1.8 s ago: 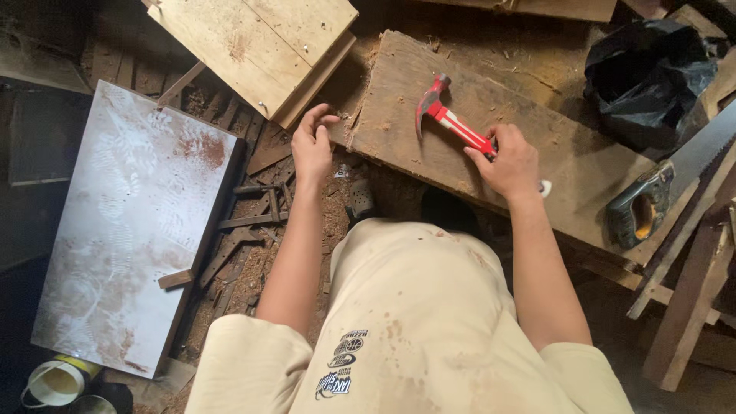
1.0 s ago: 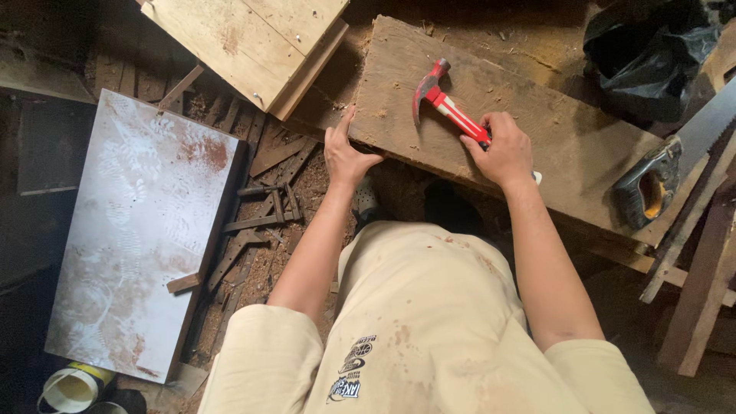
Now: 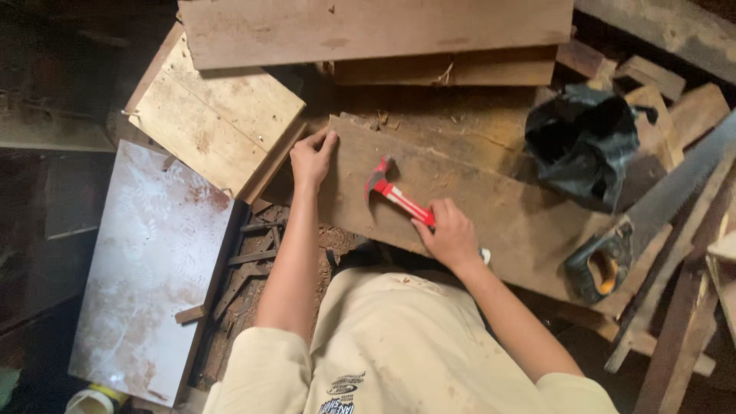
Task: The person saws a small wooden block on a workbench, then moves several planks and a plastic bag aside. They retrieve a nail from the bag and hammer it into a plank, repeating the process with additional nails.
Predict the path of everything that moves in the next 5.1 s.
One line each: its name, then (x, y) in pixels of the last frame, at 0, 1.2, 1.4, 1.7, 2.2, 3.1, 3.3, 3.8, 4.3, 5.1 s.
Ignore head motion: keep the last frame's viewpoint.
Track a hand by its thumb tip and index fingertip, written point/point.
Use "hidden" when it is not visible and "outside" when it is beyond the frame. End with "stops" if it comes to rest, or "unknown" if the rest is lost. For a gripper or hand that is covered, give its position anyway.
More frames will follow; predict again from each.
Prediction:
red claw hammer: (408, 205) (419, 211) (405, 209) (391, 183) stops
wide brown wooden plank: (466, 216) (447, 218) (447, 218) (458, 216) (451, 207) (451, 207) (454, 206) stops
left hand: (334, 133)/(325, 129) (359, 193)/(373, 176) (340, 195)/(349, 179) (316, 211)/(316, 217) (318, 218)/(326, 223) (317, 221)/(319, 222) stops
right hand: (414, 221)/(430, 211) (417, 227)/(435, 216) (403, 213)/(425, 198) (373, 134)/(395, 127) (355, 130)/(384, 139) (354, 132)/(377, 124) (355, 130)/(377, 121) (354, 129)/(378, 120) (352, 126)/(376, 119) (356, 123)/(378, 133)

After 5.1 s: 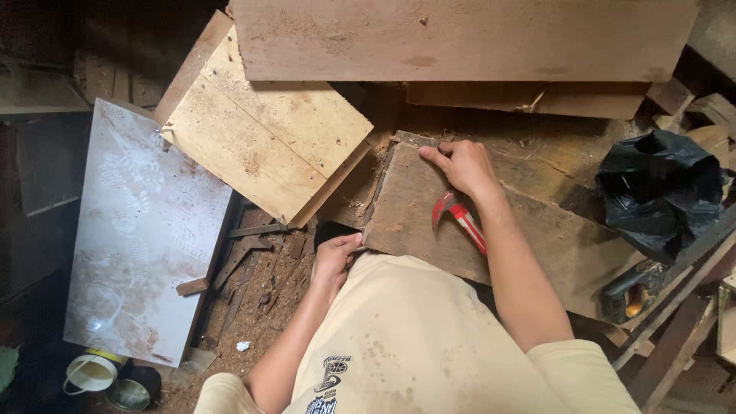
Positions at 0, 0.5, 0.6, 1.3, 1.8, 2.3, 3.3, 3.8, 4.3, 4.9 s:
red claw hammer: (469, 228) (469, 228) (469, 228) (484, 228) (487, 219) (474, 235) (479, 230) (480, 242) (491, 245) (494, 234)
small metal nail: hidden hidden hidden (405, 148) hidden hidden (425, 149) (432, 158) (432, 155) (431, 149)
left hand: (360, 235)/(363, 236) (358, 232)/(360, 232) (358, 231)/(360, 231) (415, 158)/(413, 138) (419, 115)/(422, 110) (429, 114)/(430, 108) (428, 152)/(430, 143) (430, 161)/(430, 155) (430, 158)/(430, 152) (427, 153)/(429, 144)
right hand: (423, 150)/(441, 156) (417, 148)/(437, 147) (418, 147)/(437, 148) (477, 250)/(501, 238) (486, 233)/(501, 228) (449, 256)/(484, 237) (465, 240)/(474, 237) (464, 246)/(467, 238) (472, 244)/(478, 231) (478, 237)/(479, 228)

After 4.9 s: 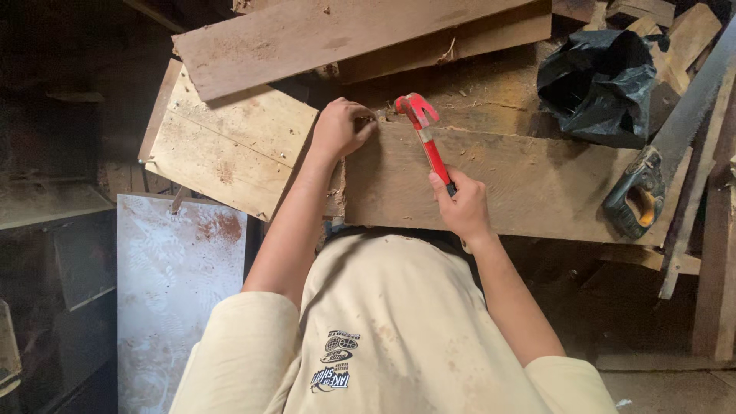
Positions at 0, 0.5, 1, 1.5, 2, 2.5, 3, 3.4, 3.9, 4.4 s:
red claw hammer: (435, 158) (437, 158) (433, 162) (424, 162) (417, 163) (436, 157) (411, 165) (423, 160) (429, 149) (430, 172)
small metal nail: (375, 120) (373, 119) (371, 119) (371, 127) (370, 126) (368, 126) (368, 126) (367, 126) (369, 124) (393, 128)
left hand: (372, 123)/(372, 115) (371, 108)/(373, 103) (372, 125)/(369, 120) (370, 128)/(369, 123) (366, 126)/(366, 121) (366, 125)/(366, 121) (364, 127)/(367, 122) (366, 126)/(367, 122) (368, 126)/(367, 121) (403, 173)/(362, 118)
right hand: (432, 174)/(435, 171) (436, 175)/(437, 171) (434, 183)/(436, 176) (424, 181)/(429, 170) (417, 181)/(423, 172) (425, 181)/(429, 170) (411, 183)/(420, 179) (416, 179)/(422, 166) (421, 177)/(426, 170) (428, 201)/(434, 185)

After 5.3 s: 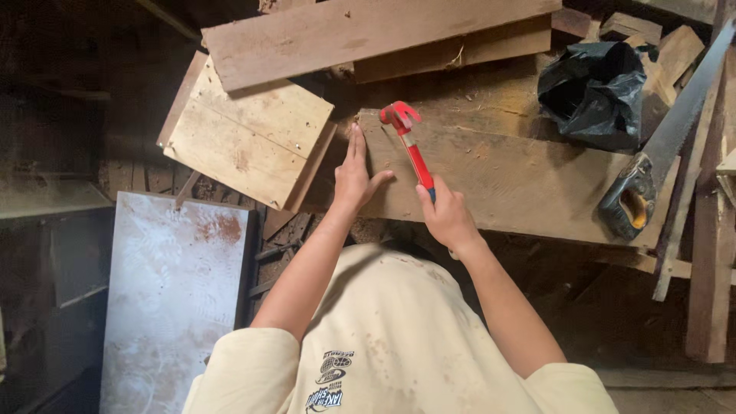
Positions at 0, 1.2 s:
red claw hammer: (417, 161) (439, 144)
left hand: (391, 175)/(352, 124) (356, 121)/(342, 108)
right hand: (419, 188)/(425, 179) (439, 171)/(442, 174)

